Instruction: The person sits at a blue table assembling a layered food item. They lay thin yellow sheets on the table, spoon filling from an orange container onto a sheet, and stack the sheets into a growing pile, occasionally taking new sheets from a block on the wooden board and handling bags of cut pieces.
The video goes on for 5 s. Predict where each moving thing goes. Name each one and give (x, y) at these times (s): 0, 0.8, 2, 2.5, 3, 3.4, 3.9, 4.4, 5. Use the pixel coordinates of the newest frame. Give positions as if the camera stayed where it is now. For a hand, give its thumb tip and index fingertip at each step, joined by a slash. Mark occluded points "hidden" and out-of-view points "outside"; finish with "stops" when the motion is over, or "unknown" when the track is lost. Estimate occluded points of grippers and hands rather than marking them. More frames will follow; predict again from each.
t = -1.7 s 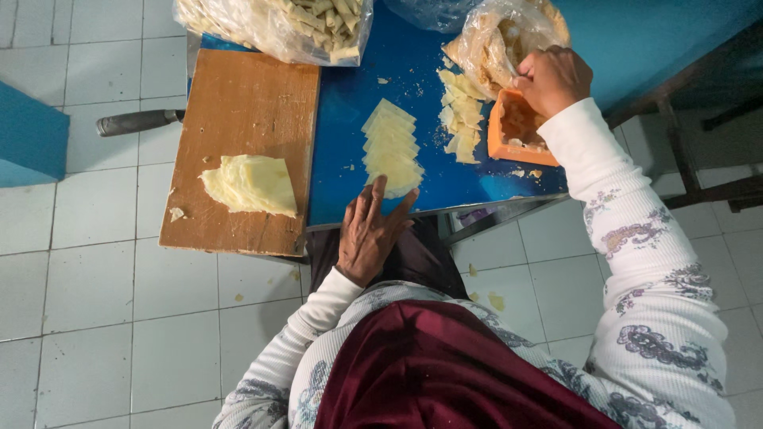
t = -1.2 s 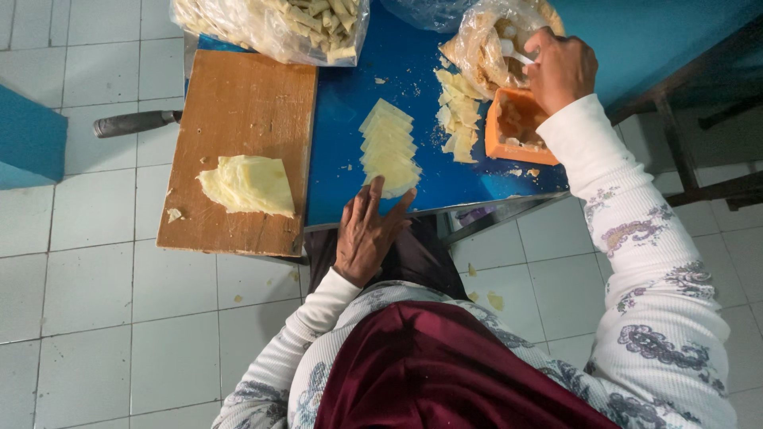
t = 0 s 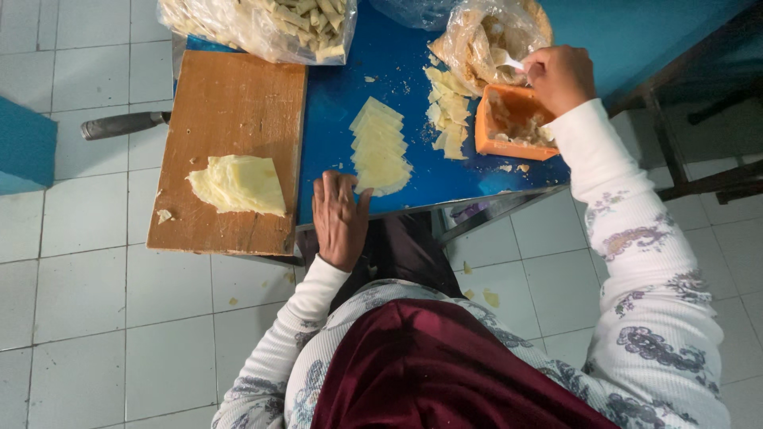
white plastic filling spoon: (508, 61) (446, 127) (524, 51) (507, 52) stops
thin yellow wrapper sheet: (383, 172) (383, 172) (386, 172) (386, 167) (382, 178) (381, 167) (381, 174) (379, 167) (384, 138)
left hand: (370, 192)/(354, 180) (368, 188)/(363, 179) (380, 198)/(371, 175) (370, 184)/(367, 172) (380, 193)/(376, 179) (371, 169)/(372, 168) (382, 176)/(376, 173) (376, 166)/(372, 167) (383, 198)/(382, 174)
right hand: (527, 61)/(522, 63) (478, 133)/(465, 132) (544, 66)/(541, 61) (414, 199)/(411, 187) (395, 183)/(390, 170) (392, 168)/(392, 157) (388, 177)/(389, 168) (399, 178)/(386, 159) (397, 154)/(372, 132)

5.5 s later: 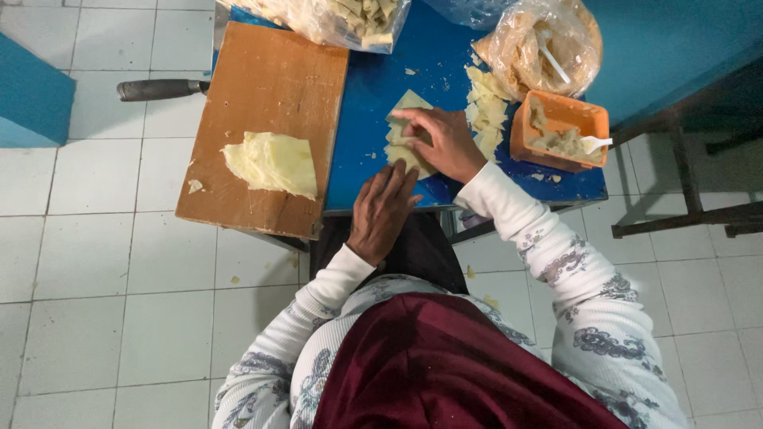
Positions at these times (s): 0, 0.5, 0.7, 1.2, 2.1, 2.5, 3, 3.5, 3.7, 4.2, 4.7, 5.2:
white plastic filling spoon: (552, 61) (552, 61) (552, 61) (554, 64) (557, 68) (554, 65) (508, 97) (424, 155) (426, 154) (431, 155) (430, 156) (433, 151)
left hand: (420, 200)/(414, 169) (421, 203)/(421, 171) (419, 203)/(419, 170) (415, 201)/(415, 170) (408, 200)/(412, 169) (395, 185)/(389, 164) (387, 175)/(375, 171) (386, 170)/(377, 165) (388, 175)/(377, 166) (383, 166)/(378, 167) (394, 165)/(385, 157) (398, 165)/(390, 157)
right hand: (406, 142)/(396, 114) outside outside (546, 62)/(547, 55) (572, 76)/(572, 74) (568, 72)/(568, 69) (523, 103)/(521, 98) (442, 150)/(443, 148) (443, 151)/(446, 149) (444, 156)/(446, 150) (445, 154)/(446, 151) (449, 143)/(451, 143)

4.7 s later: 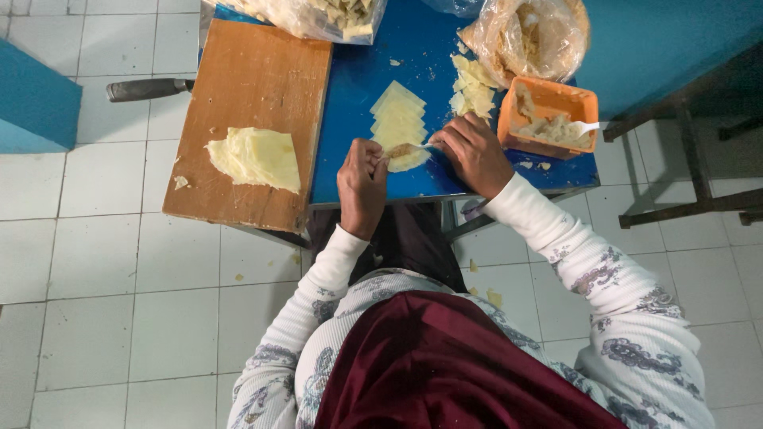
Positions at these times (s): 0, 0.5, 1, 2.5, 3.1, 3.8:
white plastic filling spoon: (417, 148) (422, 142) (549, 48) (538, 65) stops
left hand: (386, 158)/(376, 151) (390, 158)/(381, 150) (395, 174)/(387, 151) (391, 148)/(393, 148) (395, 150)/(394, 149) (389, 153)/(387, 140)
right hand: (437, 145)/(437, 142) (441, 134)/(442, 134) (575, 56)/(573, 55) (407, 151)/(407, 145) (406, 160)/(409, 147) (414, 154)/(409, 142)

